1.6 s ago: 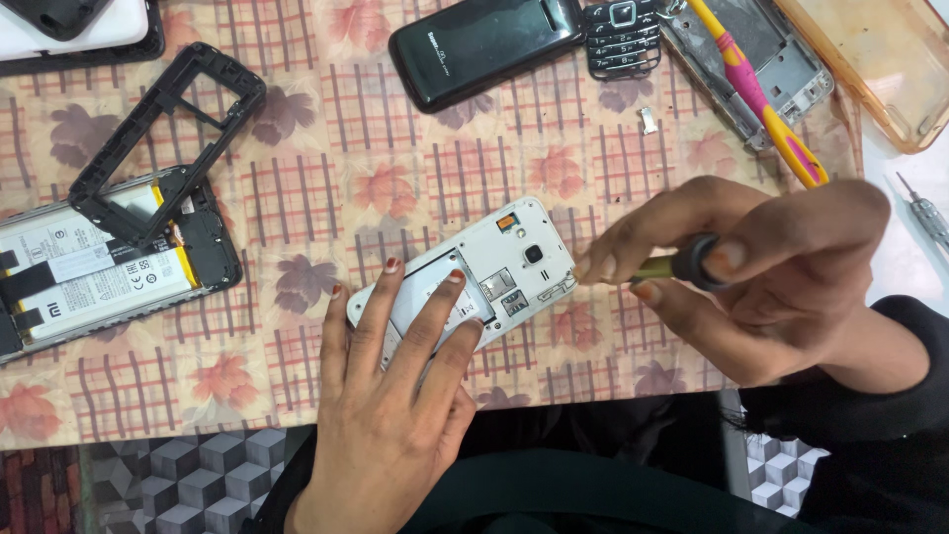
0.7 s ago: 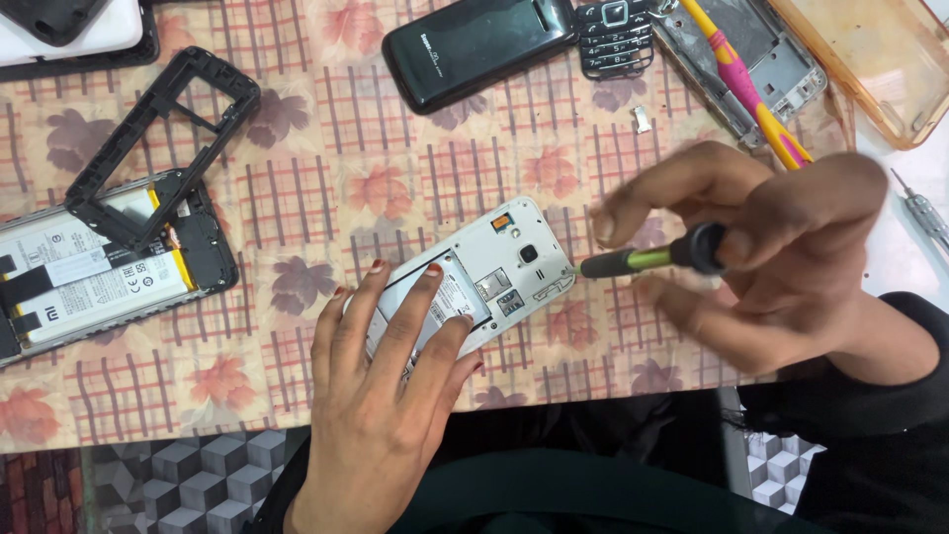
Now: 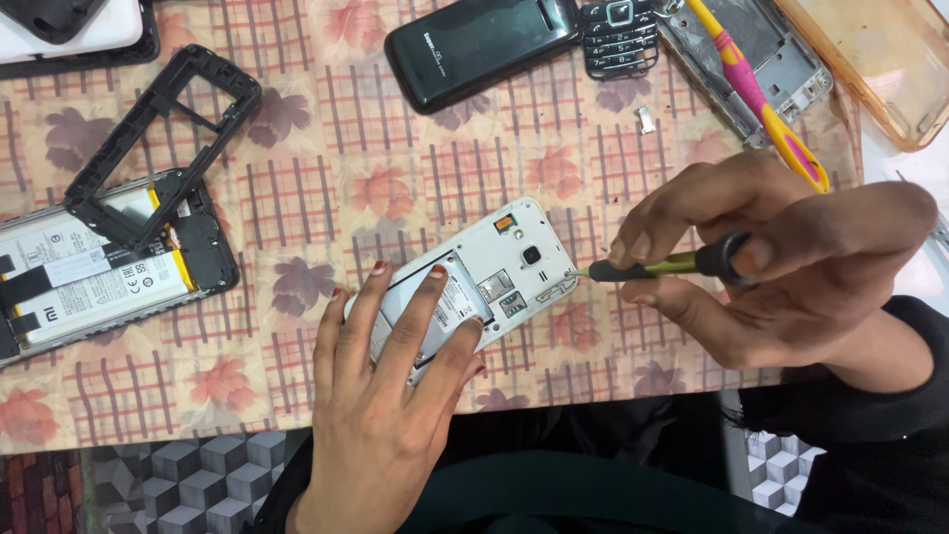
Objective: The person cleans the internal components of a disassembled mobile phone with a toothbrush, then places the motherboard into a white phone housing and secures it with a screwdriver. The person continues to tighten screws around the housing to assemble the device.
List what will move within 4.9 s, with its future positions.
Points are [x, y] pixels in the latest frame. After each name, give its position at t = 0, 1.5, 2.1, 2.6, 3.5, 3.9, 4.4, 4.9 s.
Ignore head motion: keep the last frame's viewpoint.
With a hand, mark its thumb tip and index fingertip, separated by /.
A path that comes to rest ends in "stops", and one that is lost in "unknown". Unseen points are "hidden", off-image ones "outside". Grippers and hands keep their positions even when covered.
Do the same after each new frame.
green and black screwdriver: [664, 266] [682, 245] [664, 239] [657, 244] [620, 232] [581, 239] [563, 239] [576, 251]
right hand: [668, 283]/[766, 235] [657, 261]/[730, 204] [640, 277]/[711, 197] [639, 281]/[710, 207] [615, 269]/[584, 262] [602, 288]/[579, 258] [583, 277]/[567, 251] [614, 288]/[579, 264]

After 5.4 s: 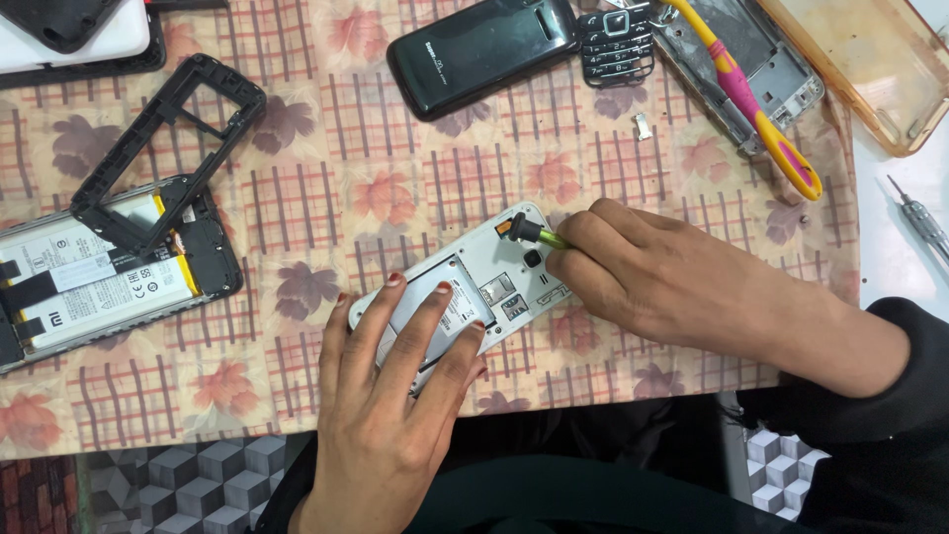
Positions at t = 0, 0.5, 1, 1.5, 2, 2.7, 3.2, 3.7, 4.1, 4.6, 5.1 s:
green and black screwdriver: [560, 242] [570, 240] [569, 250] [560, 239] [580, 230] [680, 234] [667, 241] [675, 245] [673, 192] [677, 182] [723, 185]
left hand: [478, 371]/[475, 333] [478, 369]/[474, 331] [476, 369]/[473, 332] [478, 371]/[475, 333] [479, 370]/[474, 331] [480, 371]/[471, 331] [482, 375]/[472, 332] [481, 374]/[471, 331] [482, 375]/[472, 333] [471, 377]/[466, 336] [480, 383]/[454, 312]
right hand: [589, 286]/[565, 252] [595, 287]/[570, 252] [605, 285]/[570, 259] [581, 287]/[570, 255] [593, 272]/[575, 245] [643, 263]/[738, 175] [634, 277]/[722, 191] [646, 280]/[721, 198] [656, 214]/[762, 164] [648, 195]/[760, 130] [664, 193]/[785, 135]

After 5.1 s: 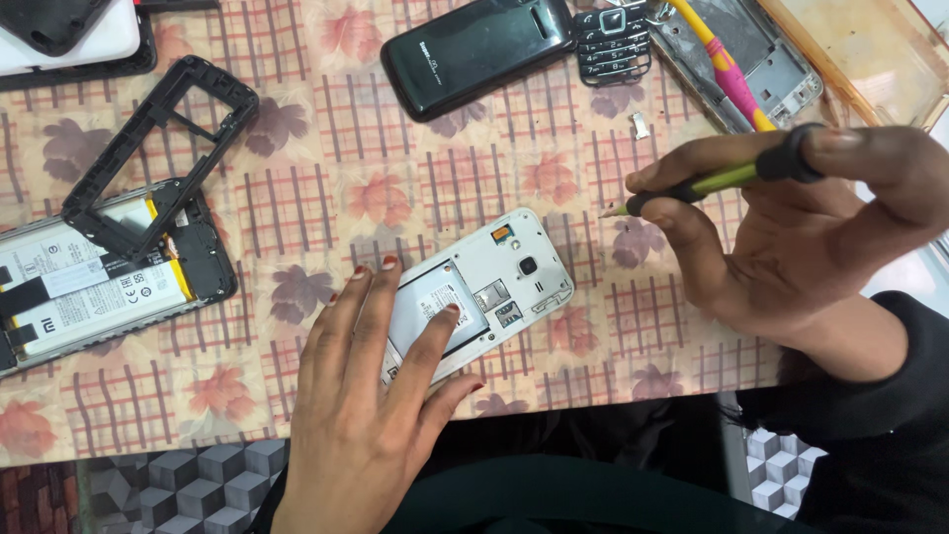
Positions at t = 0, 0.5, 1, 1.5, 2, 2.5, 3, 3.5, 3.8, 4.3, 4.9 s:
white phone housing: [457, 298] [472, 307] [490, 323] stops
green and black screwdriver: [715, 182] [702, 192] [680, 212] [665, 234] [685, 229] [664, 228] [668, 221] [664, 219] [665, 219] [667, 198] [667, 200]
left hand: [474, 384]/[446, 313] [484, 397]/[463, 323] [500, 408]/[488, 338] stops
right hand: [656, 192]/[775, 131] [639, 216]/[779, 149] [643, 224]/[758, 177] [633, 253]/[737, 191] [690, 238]/[774, 196] [675, 242]/[754, 181] [651, 255]/[742, 178] [641, 265]/[717, 182] [638, 271]/[714, 191] [634, 245]/[721, 160] [642, 239]/[725, 162]

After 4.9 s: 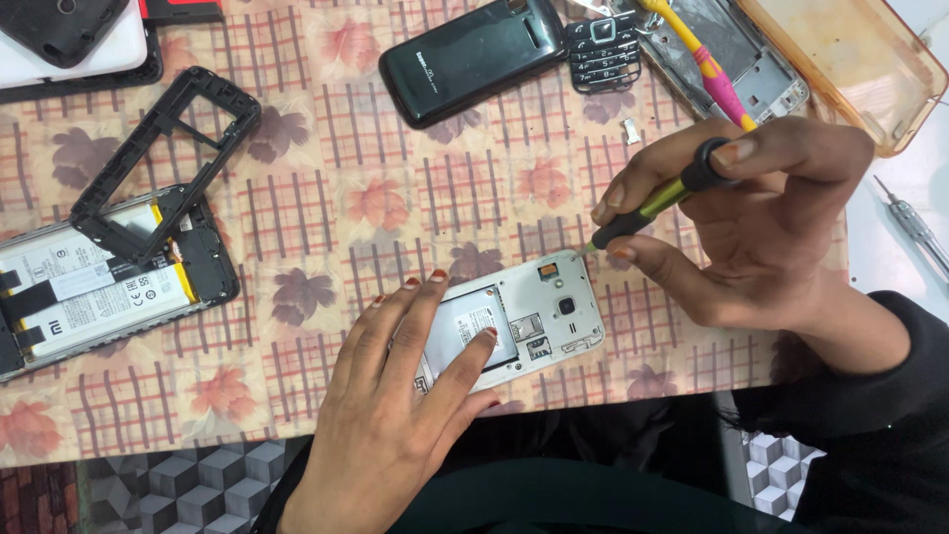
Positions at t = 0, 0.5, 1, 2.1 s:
green and black screwdriver: [658, 200] [597, 207] [564, 219] [742, 163]
right hand: [636, 239]/[712, 162] [593, 269]/[584, 246] [594, 263]/[564, 231] [684, 180]/[860, 48]

